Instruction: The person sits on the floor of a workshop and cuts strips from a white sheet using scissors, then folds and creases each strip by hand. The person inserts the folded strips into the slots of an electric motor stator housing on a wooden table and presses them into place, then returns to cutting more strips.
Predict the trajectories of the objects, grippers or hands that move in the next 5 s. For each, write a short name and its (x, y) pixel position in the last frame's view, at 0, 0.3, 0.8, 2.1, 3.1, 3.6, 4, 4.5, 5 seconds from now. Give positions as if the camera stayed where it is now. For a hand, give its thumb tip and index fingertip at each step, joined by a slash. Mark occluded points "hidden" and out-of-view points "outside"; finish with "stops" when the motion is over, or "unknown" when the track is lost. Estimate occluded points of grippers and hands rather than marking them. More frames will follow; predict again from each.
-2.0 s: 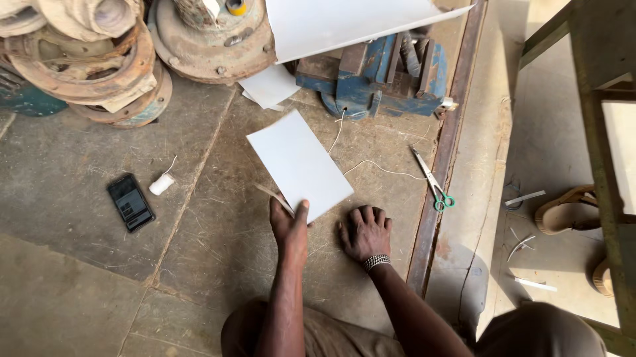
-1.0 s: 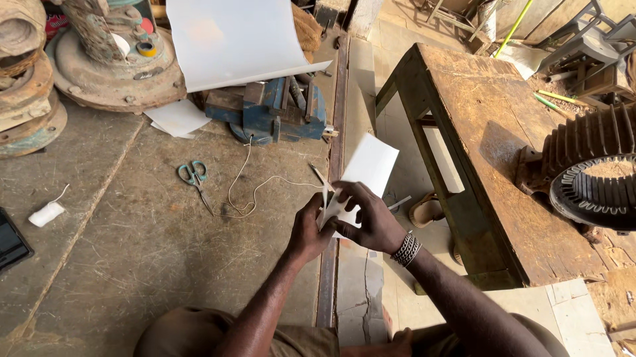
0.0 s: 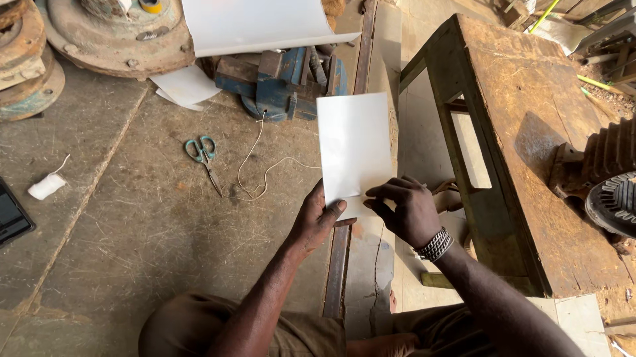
white sheet: (355, 154) (320, 135) (328, 149) (322, 142) (320, 143) (319, 144) (319, 144) (344, 127) (376, 172)
white paper strip: (358, 206) (347, 186) (350, 195) (349, 194) (350, 194) (350, 194) (350, 195) (329, 180) (339, 207)
left hand: (344, 199)/(346, 177) (320, 185)/(319, 166) (322, 199)/(317, 184) (321, 207)/(317, 182) (325, 206)/(318, 182) (323, 206)/(315, 183) (322, 206)/(315, 181) (311, 188)/(314, 188) (322, 191)/(324, 179)
right hand: (368, 201)/(371, 192) (374, 176)/(373, 158) (369, 185)/(375, 179) (374, 177)/(374, 174) (376, 177)/(375, 172) (377, 179)/(373, 173) (377, 180)/(375, 176) (357, 185)/(359, 184) (355, 226)/(355, 217)

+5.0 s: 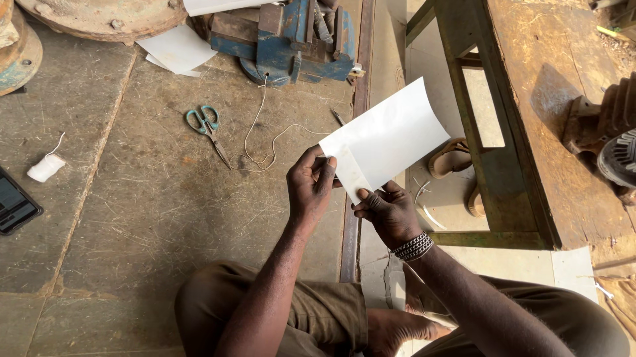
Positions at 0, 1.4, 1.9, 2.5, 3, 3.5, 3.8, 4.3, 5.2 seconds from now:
white sheet: (386, 137) (413, 126) (397, 136) (366, 149) (310, 134) (295, 116) (301, 114) (298, 104) (327, 128)
white paper strip: (348, 175) (364, 176) (351, 181) (321, 172) (270, 158) (256, 147) (263, 144) (254, 138) (285, 152)
green-handled steel scissors: (338, 118) (338, 118) (338, 118) (338, 118) (338, 118) (344, 166) (349, 168) (347, 194) (329, 206)
left hand: (331, 159)/(333, 146) (353, 170)/(344, 149) (333, 174)/(324, 153) (317, 192)/(313, 191) (276, 177)/(274, 177) (263, 165)/(260, 165) (270, 160)/(268, 160) (265, 151)/(263, 151) (286, 173)/(282, 173)
right hand: (365, 193)/(364, 183) (375, 202)/(363, 200) (361, 206)/(350, 202) (335, 199)/(330, 198) (339, 187)/(340, 178) (357, 183)/(359, 179) (362, 179)/(365, 167) (365, 203)/(367, 202) (347, 244)/(339, 232)

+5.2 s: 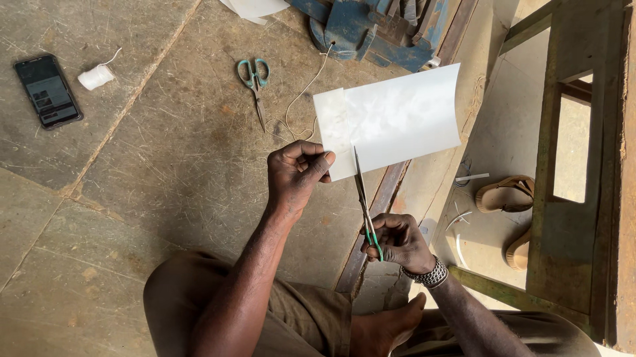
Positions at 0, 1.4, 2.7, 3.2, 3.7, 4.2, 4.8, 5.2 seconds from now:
white sheet: (390, 121) (350, 158) (346, 149) (345, 150) (354, 149) stops
white paper strip: (335, 134) (318, 162) (233, 157) (178, 178) stops
green-handled steel scissors: (365, 208) (309, 243) (314, 242) stops
left hand: (329, 157)/(325, 156) (309, 168)/(306, 167) (262, 173)/(234, 149) (311, 153)/(298, 140) (319, 169)/(322, 144) (324, 171)/(328, 150) stops
right hand: (370, 251)/(366, 236) (330, 270)/(317, 255) (327, 168)/(327, 144) (329, 171)/(327, 143) (327, 170)/(326, 141) (346, 164)/(341, 140) (339, 163)/(345, 121) (333, 175)/(344, 122)

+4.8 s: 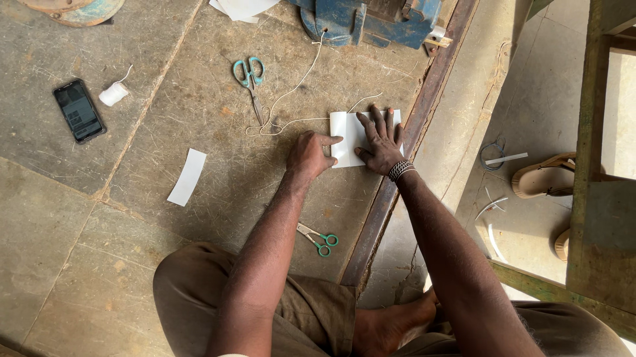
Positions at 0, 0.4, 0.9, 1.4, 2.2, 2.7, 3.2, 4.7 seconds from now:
length of white string: (267, 130) (267, 130) (267, 130) (267, 130) (267, 130) (267, 130) (267, 130) (275, 91)
left hand: (335, 164)/(339, 141) (336, 165)/(339, 141) (334, 169)/(308, 126) (327, 171)/(278, 131) (331, 150)/(275, 105) (329, 139)/(271, 95) (324, 123)/(268, 80) (318, 167)/(304, 117)
right hand: (352, 153)/(355, 110) (346, 166)/(354, 111) (343, 172)/(355, 110) (342, 179)/(353, 118) (344, 181)/(354, 119) (343, 182)/(353, 121) (343, 182)/(353, 121) (335, 172)/(346, 113)

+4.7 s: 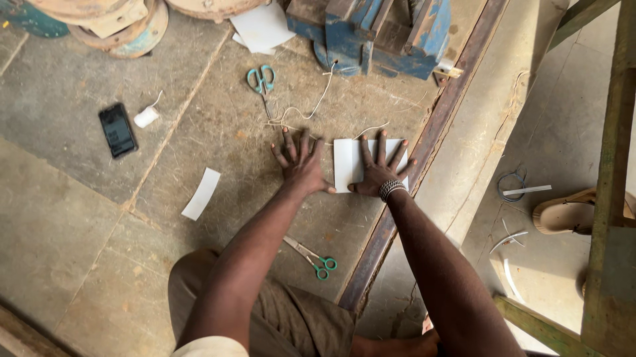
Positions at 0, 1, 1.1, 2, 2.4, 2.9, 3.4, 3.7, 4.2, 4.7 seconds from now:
white sheet: (371, 166) (378, 165) (379, 165) (386, 159) (373, 153) (396, 152) (396, 156) (395, 157) (392, 162) (393, 163)
length of white string: (290, 117) (316, 186) (316, 186) (333, 161) (332, 160) (355, 177) (355, 179) (354, 180) (351, 181) (236, 96)
left hand: (331, 188)/(320, 139) (145, 254)/(136, 249) (208, 199)/(202, 186) (333, 172)/(324, 157) (345, 167)/(327, 142) (369, 220)/(351, 185) (371, 220)/(350, 184) (349, 187)/(346, 186) (342, 181)/(332, 180) (216, 110)/(203, 99)
right hand: (348, 193)/(362, 136) (356, 194)/(367, 136) (356, 195)/(369, 137) (364, 185)/(375, 150) (350, 174)/(358, 140) (371, 158)/(391, 140) (356, 171)/(362, 137) (357, 184)/(360, 138) (355, 192)/(358, 138) (353, 195)/(357, 140)

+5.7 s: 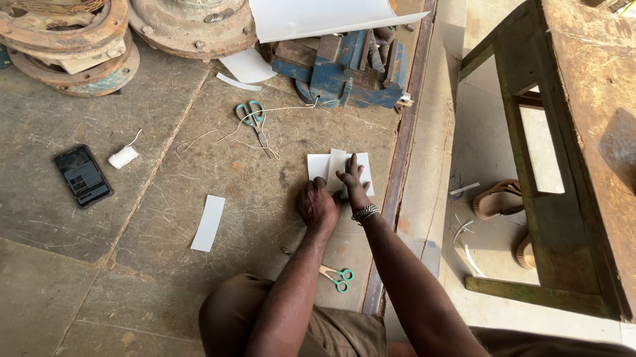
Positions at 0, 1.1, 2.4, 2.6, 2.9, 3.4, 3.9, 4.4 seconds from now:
white sheet: (343, 175) (391, 126) stops
white paper strip: (337, 171) (465, 190) (438, 213) (437, 214) (436, 217) (435, 224) (433, 227) (435, 220)
left hand: (329, 196)/(321, 184) (416, 210)/(418, 209) (390, 222)/(394, 224) stops
right hand: (335, 168)/(352, 148) (431, 214)/(420, 213) (410, 230)/(401, 228) (409, 233)/(401, 230) (404, 233)/(397, 231) (399, 233)/(394, 229) (397, 235)/(391, 228) (404, 226)/(393, 228)

